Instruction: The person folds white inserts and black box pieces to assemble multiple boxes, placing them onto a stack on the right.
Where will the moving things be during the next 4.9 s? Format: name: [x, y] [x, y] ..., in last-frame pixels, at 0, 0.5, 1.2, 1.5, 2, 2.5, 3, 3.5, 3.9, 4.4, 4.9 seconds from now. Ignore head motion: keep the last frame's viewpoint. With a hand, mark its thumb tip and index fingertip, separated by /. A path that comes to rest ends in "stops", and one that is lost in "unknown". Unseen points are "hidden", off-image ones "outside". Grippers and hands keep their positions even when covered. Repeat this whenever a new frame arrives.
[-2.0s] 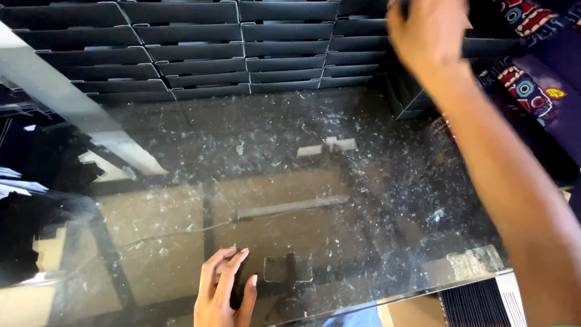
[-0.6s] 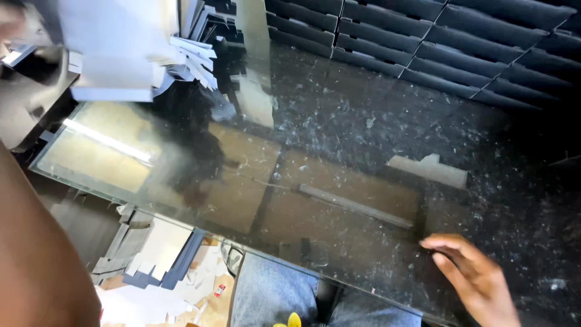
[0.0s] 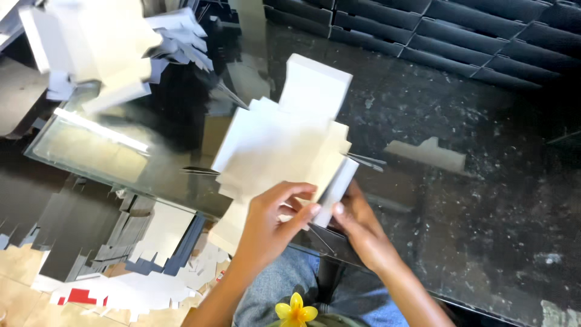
large white and black box blank: [277, 154] [292, 157] [357, 154] [246, 145] [233, 144] stops
small black and white folding box: hidden hidden [103, 144] [111, 136] [418, 214] [397, 219] [385, 222] [383, 219] [383, 217] [390, 217] [380, 225]
left hand: [319, 208]/[318, 190] [304, 197]/[311, 190] [79, 168]/[102, 168] [89, 187]/[120, 212] [439, 256]/[444, 220] [355, 204]/[371, 201] [353, 215]/[380, 187] [356, 213]/[380, 186] [369, 205]/[386, 183] [378, 179]/[386, 186] [383, 187]/[383, 194]
right hand: [336, 207]/[325, 173] [339, 205]/[332, 197] [405, 174]/[400, 153] [302, 155]/[303, 139] [494, 236]/[483, 216] [449, 248]/[443, 217] [400, 231]/[414, 197] [394, 229]/[405, 182] [391, 226]/[400, 182] [418, 215]/[437, 186] [412, 204]/[413, 191]

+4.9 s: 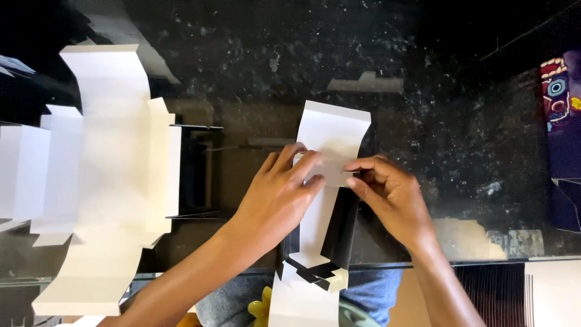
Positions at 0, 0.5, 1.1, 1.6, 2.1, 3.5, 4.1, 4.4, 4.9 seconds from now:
small black and white folding box: [318, 221] [316, 222] [317, 228] [317, 228] [319, 231] [327, 244] [326, 246] [327, 242] [327, 239]
left hand: [311, 177]/[312, 185] [309, 185]/[320, 158] [295, 177]/[307, 172] [301, 179]/[307, 163] [293, 180]/[311, 171] [309, 207]/[322, 174] [306, 209]/[318, 181] [287, 207]/[312, 186] [306, 201]/[312, 182]
right hand: [349, 183]/[347, 165] [342, 190]/[337, 182] [341, 191]/[332, 187] [340, 190]/[332, 184] [347, 189]/[356, 181] [352, 235]/[363, 179] [352, 211]/[362, 189] [350, 207]/[364, 188] [339, 195]/[334, 172]

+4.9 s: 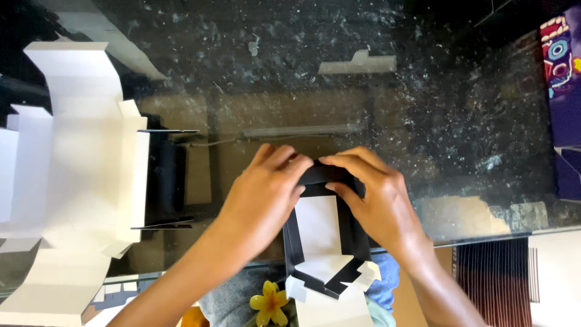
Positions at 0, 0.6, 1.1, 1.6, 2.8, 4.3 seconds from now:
small black and white folding box: [320, 229] [317, 223] [314, 229] [326, 233] [323, 236] [313, 203]
left hand: [297, 191]/[302, 171] [292, 176]/[306, 170] [302, 175]/[315, 164] [304, 183]/[318, 175] [303, 192]/[321, 171] [342, 151]/[352, 153]
right hand: [330, 183]/[323, 159] [339, 181]/[330, 162] [344, 184]/[324, 165] [369, 185]/[324, 172] [378, 198]/[354, 174] [384, 215]/[371, 198]

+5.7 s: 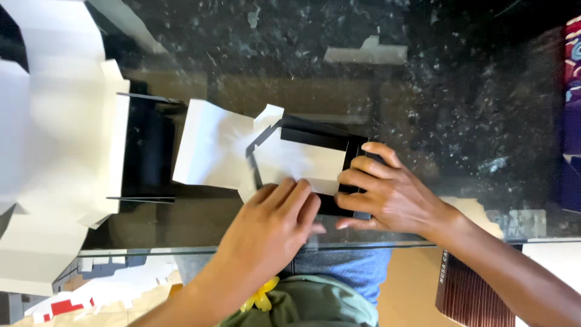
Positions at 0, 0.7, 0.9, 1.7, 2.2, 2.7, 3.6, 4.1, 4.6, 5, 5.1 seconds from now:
small black and white folding box: [304, 168] [306, 168] [306, 170] [306, 171] [306, 171] [308, 170] [312, 160] [291, 189] [309, 180] stops
left hand: [320, 228]/[304, 205] [319, 200]/[314, 191] [321, 206]/[313, 197] [332, 206]/[335, 208] [332, 204]/[337, 205] [333, 205]/[332, 205] [319, 224]/[331, 211] [257, 155]/[245, 152] [273, 138]/[271, 139] [272, 135]/[274, 148] [274, 137]/[276, 140]
right hand: [334, 227]/[345, 200] [334, 231]/[337, 192] [334, 232]/[342, 198] [335, 228]/[345, 192] [338, 224]/[339, 183] [341, 222]/[339, 182] [325, 236]/[340, 178] [292, 136]/[288, 121] [339, 125]/[343, 127] [325, 139]/[324, 138] [324, 142]/[323, 141]

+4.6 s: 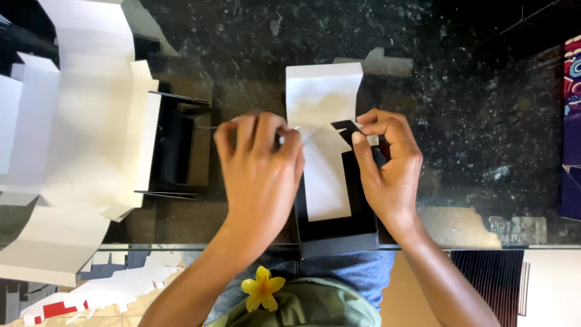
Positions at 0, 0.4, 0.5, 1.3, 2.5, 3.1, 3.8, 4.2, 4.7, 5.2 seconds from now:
small black and white folding box: [327, 184] [328, 187] [327, 188] [319, 201] [320, 194] [321, 203] [327, 217] [331, 219] [333, 217] [335, 214]
left hand: [292, 144]/[291, 144] [292, 141]/[295, 153] [294, 143]/[298, 145] [302, 152]/[302, 163] [290, 156]/[301, 147] [302, 165]/[312, 136] [285, 171]/[312, 170] [313, 196]/[315, 175] [310, 188]/[316, 174] [311, 180]/[323, 149]
right hand: [358, 133]/[361, 135] [343, 146]/[342, 145] [341, 149]/[341, 148] [362, 152]/[349, 148] [346, 168]/[332, 158] [345, 169]/[331, 164] [370, 192]/[367, 170] [378, 201]/[365, 174] [348, 185]/[375, 177] [353, 179]/[351, 155]

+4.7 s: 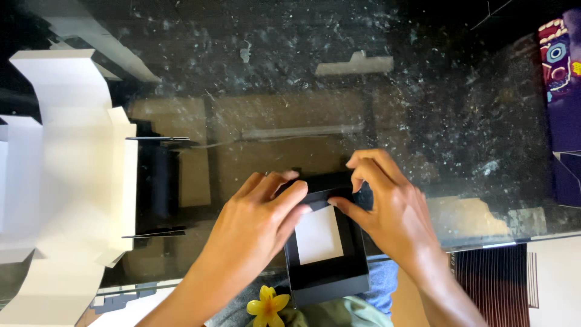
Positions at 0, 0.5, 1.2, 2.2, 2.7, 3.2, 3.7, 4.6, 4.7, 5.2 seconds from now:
small black and white folding box: [322, 236] [324, 233] [321, 235] [331, 242] [331, 240] [324, 241] [318, 243] [315, 242] [314, 240] [299, 202]
left hand: [296, 210]/[300, 196] [297, 200]/[303, 171] [295, 197]/[296, 176] [297, 205]/[311, 191] [288, 195]/[305, 179] [316, 203]/[327, 181] [307, 203]/[324, 182] [310, 197]/[325, 180] [311, 191]/[325, 176] [329, 178]/[348, 152]
right hand: [335, 201]/[359, 191] [340, 194]/[333, 172] [331, 192]/[314, 173] [360, 198]/[335, 179] [342, 196]/[331, 172] [353, 204]/[337, 176] [365, 194]/[341, 177] [367, 188]/[344, 178] [367, 188]/[347, 173] [348, 227]/[347, 211]

